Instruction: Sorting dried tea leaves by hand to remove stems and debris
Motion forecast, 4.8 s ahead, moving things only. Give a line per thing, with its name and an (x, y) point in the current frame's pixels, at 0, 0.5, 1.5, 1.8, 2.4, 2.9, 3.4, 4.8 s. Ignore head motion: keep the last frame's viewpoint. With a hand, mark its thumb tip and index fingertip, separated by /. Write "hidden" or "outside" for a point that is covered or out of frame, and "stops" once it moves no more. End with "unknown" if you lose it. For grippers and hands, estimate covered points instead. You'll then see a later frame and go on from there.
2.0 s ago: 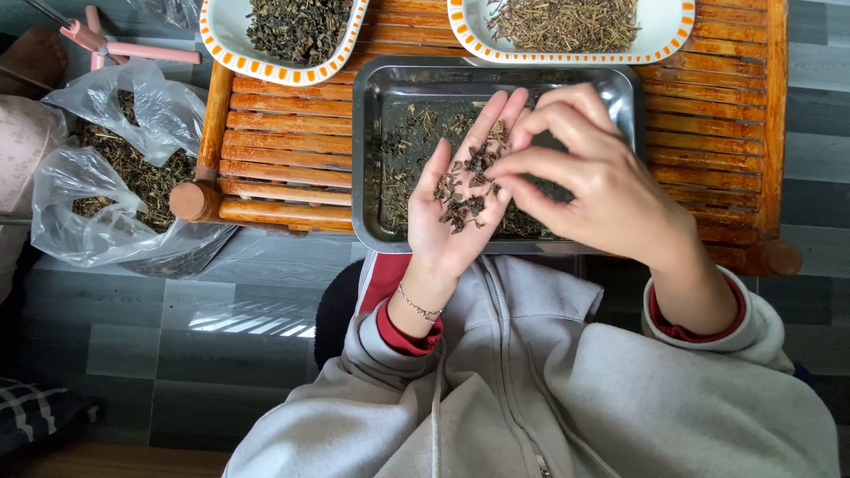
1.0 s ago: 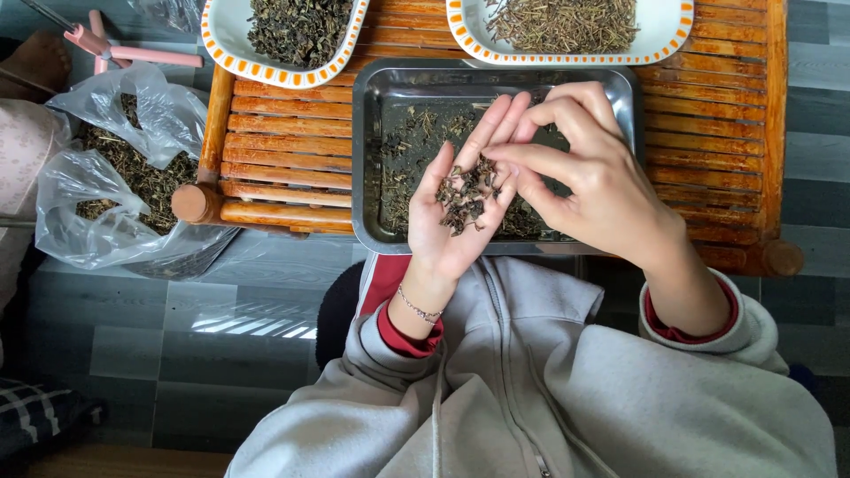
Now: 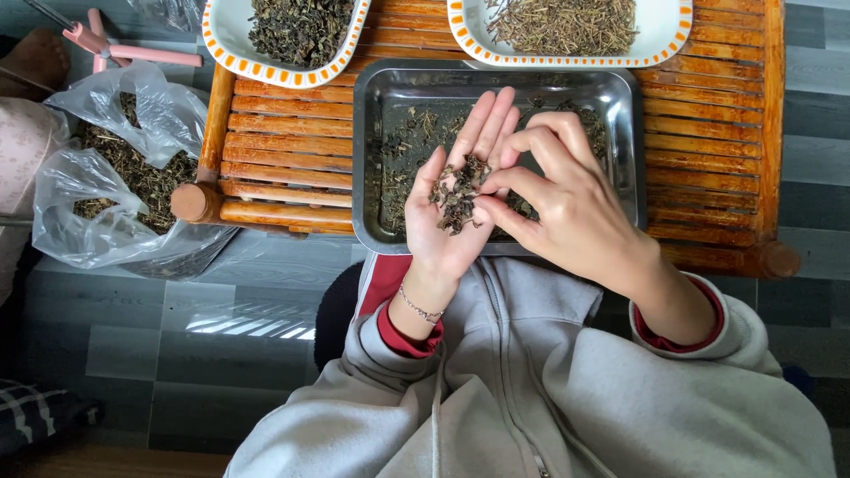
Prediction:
left hand: (444, 145)/(490, 97) (457, 147)/(502, 104) (465, 148)/(506, 109) (464, 148)/(505, 111) (463, 148)/(505, 109) (463, 147)/(505, 109) (465, 148)/(507, 110) (464, 155)/(505, 115)
right hand: (474, 200)/(492, 185) (478, 201)/(499, 189) (499, 173)/(509, 176) (521, 133)/(527, 113) outside outside outside/(607, 11) (495, 253)/(488, 201)

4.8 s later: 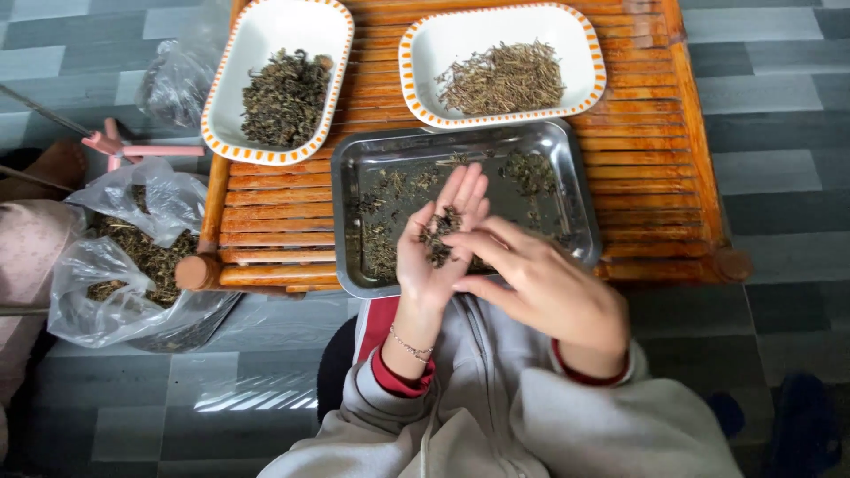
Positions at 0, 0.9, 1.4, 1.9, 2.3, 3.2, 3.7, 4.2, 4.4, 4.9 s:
handful of dark dried tea leaves: (440, 235) (422, 225) (470, 222) (488, 214) (496, 215) (481, 233) (473, 243) (495, 237) (496, 233) (508, 230)
left hand: (432, 204)/(463, 168) (403, 194)/(433, 150) (461, 181)/(480, 146) (498, 200)/(505, 157) (498, 201)/(498, 147) (510, 207)/(512, 186) (395, 244)/(355, 226) (380, 254)/(410, 213) (393, 236)/(392, 182) (421, 218)/(447, 169)
right hand: (460, 283)/(448, 239) (463, 210)/(444, 169) (480, 201)/(455, 174) (505, 187)/(495, 156) (496, 188)/(484, 164) (471, 193)/(457, 179) (470, 204)/(464, 190) (501, 198)/(497, 182) (506, 196)/(502, 178) (540, 190)/(517, 163)

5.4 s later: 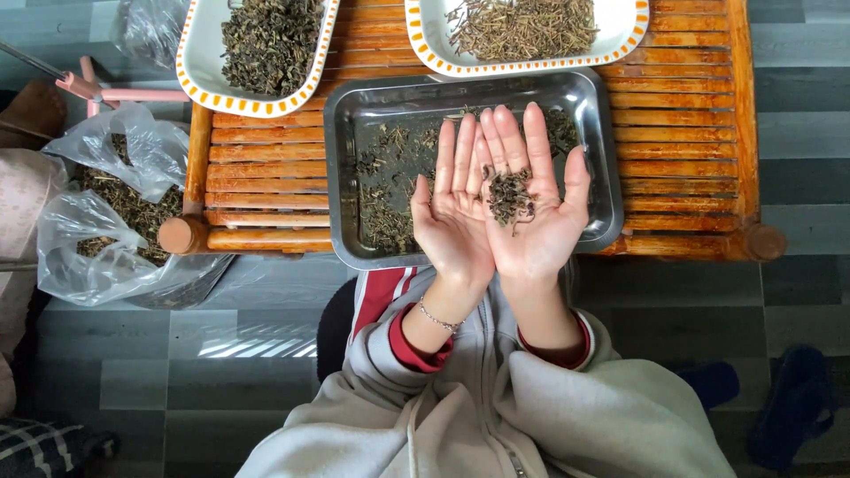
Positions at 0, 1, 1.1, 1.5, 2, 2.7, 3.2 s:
handful of dark dried tea leaves: (510, 197) (501, 202) (497, 204) (491, 201) (477, 204) (464, 204) (465, 205)
left hand: (420, 176)/(448, 126) (428, 179)/(445, 129) (429, 179)/(447, 130) (432, 176)/(454, 130) (438, 170)/(471, 128) (438, 160)/(478, 115) (439, 159)/(483, 117)
right hand: (579, 155)/(533, 111) (587, 158)/(525, 106) (584, 155)/(512, 107) (588, 150)/(500, 105) (599, 171)/(484, 109) (523, 205)/(485, 188) (465, 227)/(470, 214)

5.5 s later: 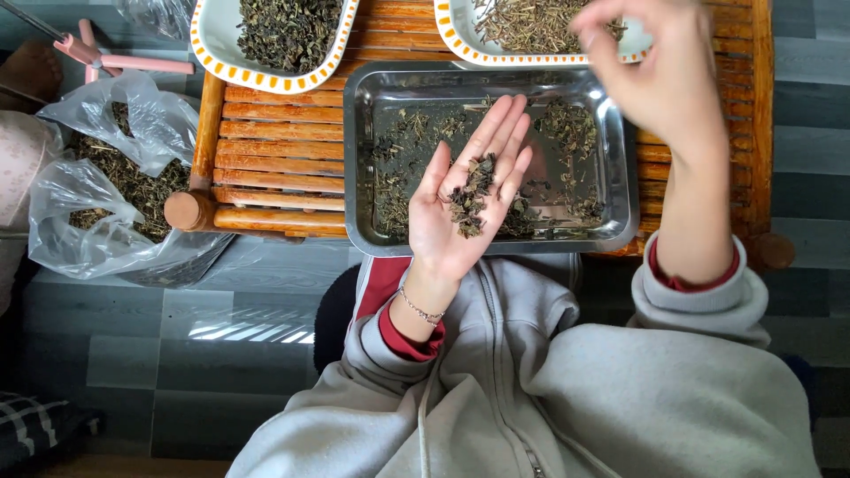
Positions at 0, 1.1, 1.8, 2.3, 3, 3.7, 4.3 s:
left hand: (447, 141)/(506, 102) (448, 141)/(508, 109) (451, 141)/(510, 106) (456, 140)/(516, 111) (453, 141)/(513, 109) (456, 141)/(512, 111) (457, 144)/(512, 119)
right hand: (566, 55)/(562, 58) (504, 169)/(506, 159) (523, 161)/(520, 157) (480, 210)/(474, 209) (481, 216)/(483, 208) (474, 227)/(484, 216) (484, 204)/(501, 201)

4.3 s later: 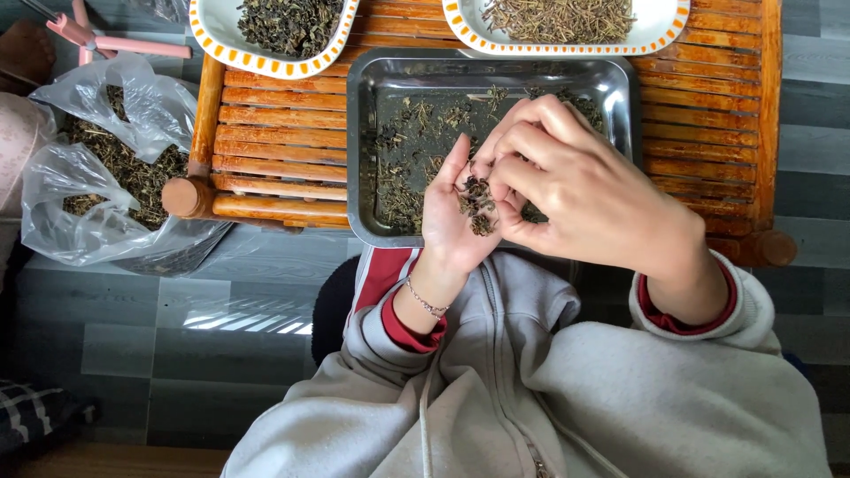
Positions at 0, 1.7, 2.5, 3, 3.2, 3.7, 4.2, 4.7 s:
left hand: (464, 135)/(522, 110) (443, 129)/(504, 91) (441, 128)/(503, 92) (445, 129)/(514, 92) (443, 130)/(510, 92) (441, 130)/(502, 92) (449, 132)/(507, 100) (454, 133)/(508, 100)

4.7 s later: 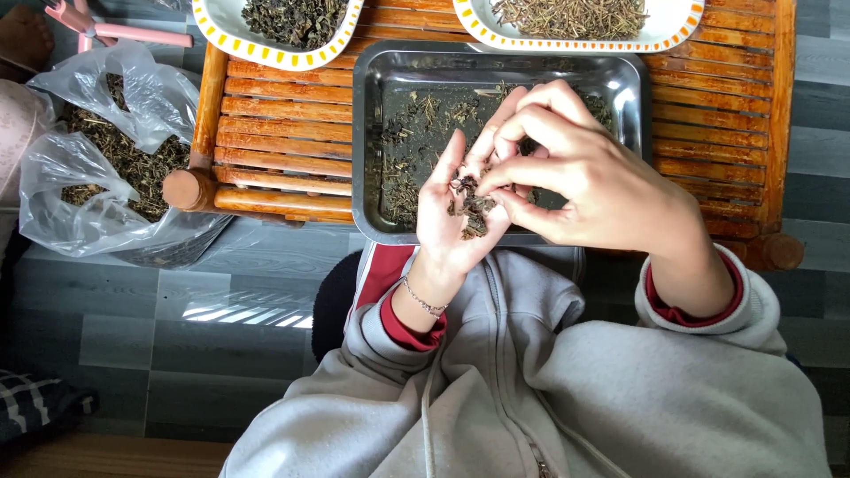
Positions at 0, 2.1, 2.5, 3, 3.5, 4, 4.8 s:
clump of tea leaves mixed with stems: hidden (476, 183) (486, 186) (481, 190) (479, 179) (500, 176) (523, 151)
left hand: (461, 130)/(516, 97) outside (446, 203)/(471, 148) (466, 211)/(475, 171) (469, 195)/(482, 164) (484, 191)/(503, 137) (461, 126)/(472, 87)
right hand: (487, 195)/(484, 190) (587, 186)/(576, 164) (540, 226)/(522, 179) (504, 209)/(487, 167) (488, 192)/(481, 161) (516, 140)/(485, 150) (548, 116)/(504, 108)

